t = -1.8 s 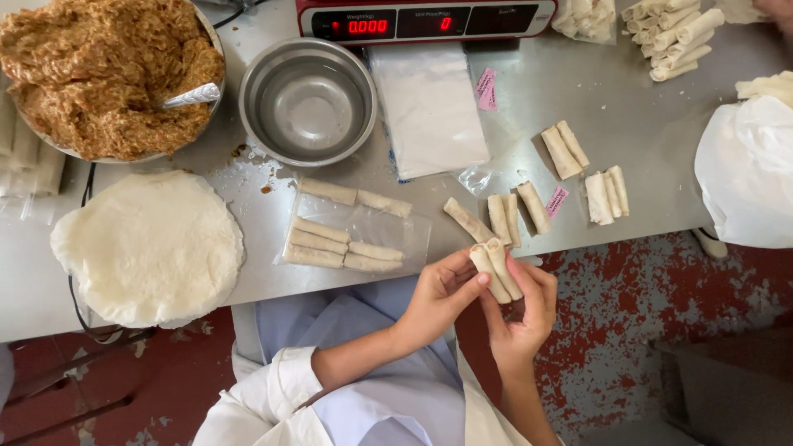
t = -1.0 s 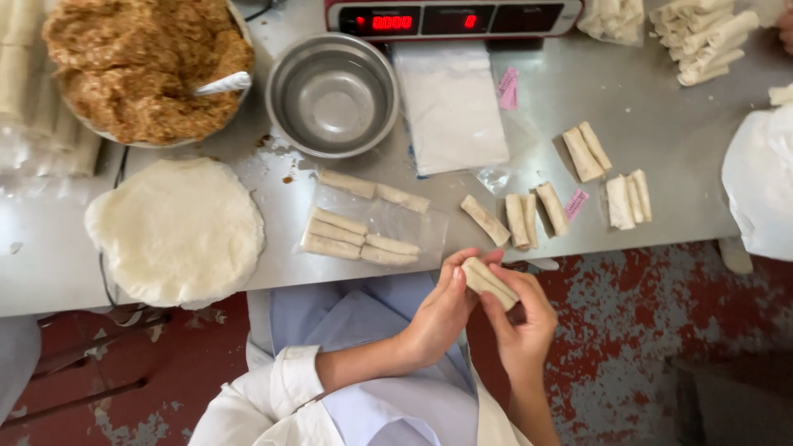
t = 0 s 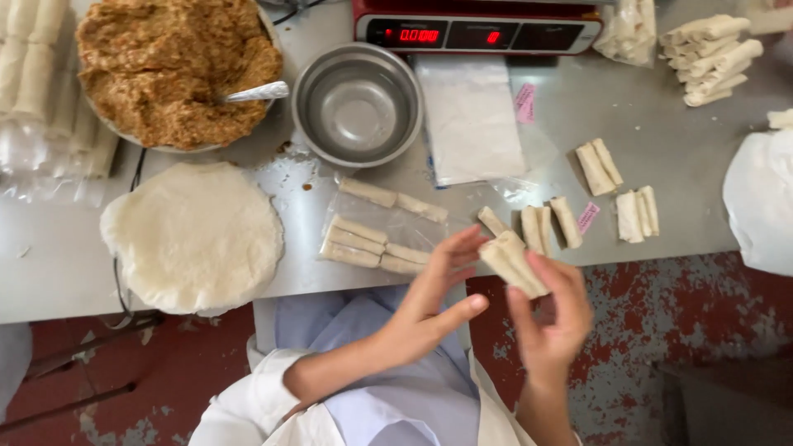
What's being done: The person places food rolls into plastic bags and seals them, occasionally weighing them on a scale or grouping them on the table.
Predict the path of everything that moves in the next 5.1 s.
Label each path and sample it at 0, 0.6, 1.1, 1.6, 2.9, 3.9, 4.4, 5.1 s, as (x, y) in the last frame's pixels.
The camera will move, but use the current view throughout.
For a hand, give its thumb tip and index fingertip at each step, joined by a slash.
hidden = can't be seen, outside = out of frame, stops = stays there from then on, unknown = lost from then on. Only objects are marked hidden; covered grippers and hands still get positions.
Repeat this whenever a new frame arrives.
small bunch of spring rolls: (513, 264) (498, 284) (517, 271) (522, 267) (616, 257) (426, 244) (398, 227) (390, 227)
single spring roll: (545, 229) (542, 230) (561, 238) (538, 260) hidden hidden hidden hidden
left hand: (481, 299)/(476, 231) (505, 281)/(506, 252) (517, 260)/(522, 236) (524, 260)/(525, 221) (578, 253)/(562, 193) (340, 293)/(358, 289) (321, 281)/(338, 280) (332, 276)/(350, 275)
right hand: (513, 284)/(529, 262) (540, 247)/(551, 231) (580, 255)/(574, 238) (531, 278)/(544, 250) (619, 272)/(622, 254) (429, 263)/(429, 229) (405, 251)/(404, 224) (411, 240)/(383, 216)

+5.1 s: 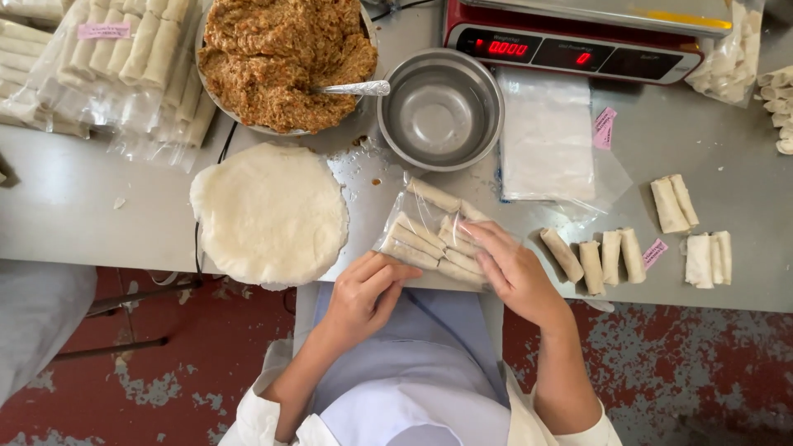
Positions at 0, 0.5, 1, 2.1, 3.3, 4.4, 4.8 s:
clear plastic bag of rolls: (439, 235) (445, 237) (445, 236) (445, 234) (456, 242) stops
small bunch of spring rolls: (461, 235) (465, 238) (432, 220) (429, 216) hidden hidden hidden
left hand: (400, 274)/(417, 276) (395, 256)/(400, 225) (408, 251)/(402, 206) (406, 247)/(402, 203) (461, 276)/(446, 205) (475, 297)/(480, 245) (475, 303)/(479, 252)
right hand: (479, 251)/(454, 224) (509, 271)/(496, 246) (478, 249)/(458, 221) (474, 250)/(447, 236) (530, 277)/(508, 257) (513, 273)/(484, 254) (685, 265)/(698, 249)

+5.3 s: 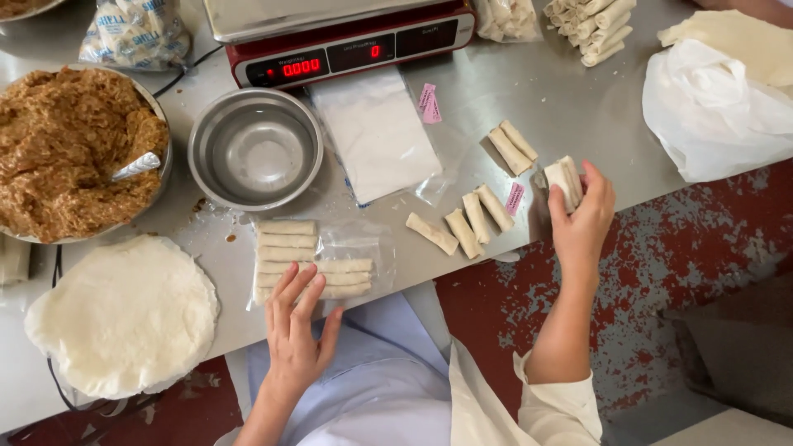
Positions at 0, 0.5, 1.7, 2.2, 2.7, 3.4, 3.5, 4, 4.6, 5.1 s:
clear plastic bag of rolls: (317, 261) (320, 262) (319, 263) (311, 264) (308, 273) (323, 265) (323, 264) (322, 259) (303, 274) (373, 216)
bunch of three spring rolls: (564, 183) (551, 197) (563, 191) (556, 196) (422, 267) (379, 251) (374, 253) (368, 252) (341, 257) hidden
left hand: (335, 304)/(323, 281) (338, 302)/(328, 282) (334, 303)/(336, 283) (319, 301)/(325, 280) (298, 273)/(305, 253) (387, 212)/(378, 234) (387, 210)/(377, 234) (393, 211)/(381, 222) (346, 232)/(354, 215) (199, 323)/(216, 305)
right hand: (557, 187)/(585, 164) (532, 206)/(568, 184) (565, 195)/(583, 177) (548, 199)/(570, 182) (416, 276)/(423, 251) (369, 262)/(383, 233) (370, 264)/(378, 237) (372, 255)/(383, 232) (381, 252)/(374, 237) (353, 90)/(357, 111)

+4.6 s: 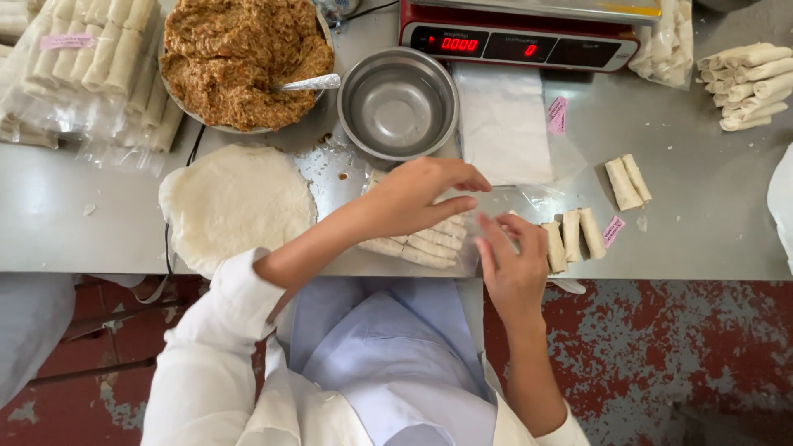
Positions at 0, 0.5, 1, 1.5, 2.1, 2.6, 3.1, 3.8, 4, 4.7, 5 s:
clear plastic bag of rolls: (419, 225) (542, 187) outside outside outside (506, 136) (408, 210) (419, 209) (417, 212) (397, 213) (402, 216)
pink paper label: (612, 230) (612, 230) (612, 230) (612, 230) (612, 230) (612, 230) (614, 229) (616, 227) (614, 227) (493, 263) (457, 253)
left hand: (476, 201)/(484, 188) (328, 234)/(344, 225) (309, 260)/(324, 249) (339, 258)/(353, 248) (341, 264)/(355, 252) (328, 253)/(340, 240) (351, 251)/(365, 240) (404, 260)/(416, 250) (409, 270)/(420, 261) (469, 242)/(491, 238) (468, 244)/(472, 241)
right hand: (481, 234)/(484, 216) (564, 68)/(556, 90) outside (561, 26)/(581, 47) outside (543, 38)/(551, 46) (511, 212)/(510, 206) (623, 231)/(633, 232) (614, 231)/(622, 229) (494, 262)/(505, 257) (465, 244)/(471, 245)

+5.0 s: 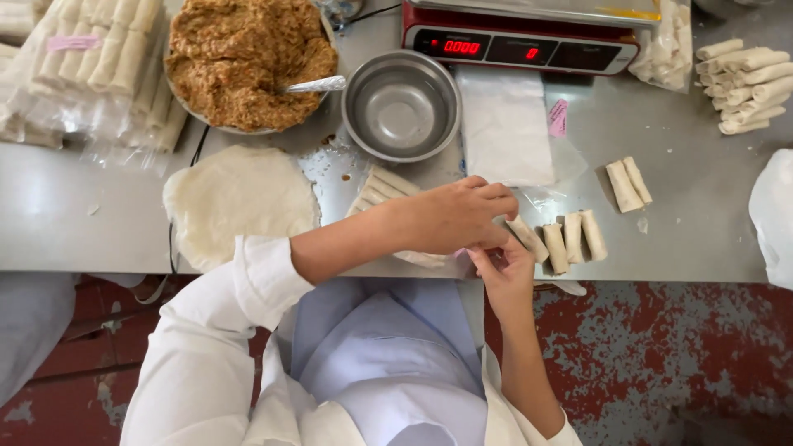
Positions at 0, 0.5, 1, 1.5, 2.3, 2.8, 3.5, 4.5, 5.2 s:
clear plastic bag of rolls: (406, 217) (413, 218) (402, 218) (398, 215) (403, 226) (764, 186) (670, 159) stops
pink paper label: (461, 254) (417, 236) (413, 227) (410, 227) (419, 231) (785, 212) (671, 164) stops
pair of spring rolls: (628, 185) (628, 185) (628, 185) (628, 185) (628, 185) (628, 185) (641, 179) (597, 230) (604, 232)
left hand: (471, 245)/(476, 242) (484, 240)/(480, 238) (421, 242)/(423, 224) (379, 276)/(383, 251) (380, 304)/(391, 287) (441, 292)/(456, 295) (465, 294)/(478, 296) (538, 261)/(547, 225) (494, 257)/(504, 243)
right hand: (468, 245)/(475, 246) (454, 225)/(466, 228) (438, 228)/(448, 227) (534, 346)/(537, 344) (474, 210)/(455, 215) outside (661, 193)/(678, 177) (615, 233)/(619, 220) (551, 195)/(551, 196)

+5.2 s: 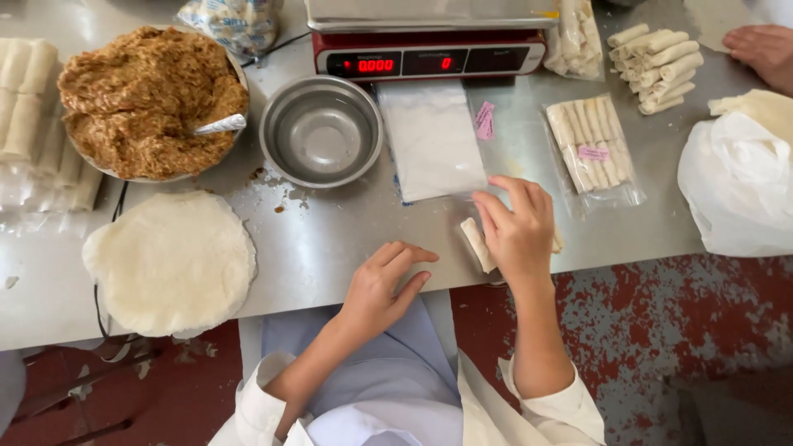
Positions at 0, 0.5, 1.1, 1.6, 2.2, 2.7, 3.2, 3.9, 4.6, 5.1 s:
empty clear plastic bag: (440, 149) (474, 363) (459, 334) (353, 299) (333, 306) (357, 266) (383, 250) (412, 257) (401, 249) (394, 274)
left hand: (427, 272)/(434, 257) (420, 296)/(441, 273) (402, 324)/(403, 321) (389, 330)/(366, 337) (398, 301)/(385, 309) (403, 299)/(421, 310) (411, 297)/(462, 308) (497, 311)/(506, 337) (493, 303)/(502, 328) (500, 324)/(503, 341)
right hand: (478, 201)/(478, 203) (601, 352)/(591, 334) (567, 321)/(566, 308) (379, 337)/(390, 320) (408, 307)/(411, 316) (424, 319)/(419, 323) (441, 321)/(429, 287) (409, 296)/(386, 264) (385, 295)/(367, 263) (359, 297)/(341, 270)

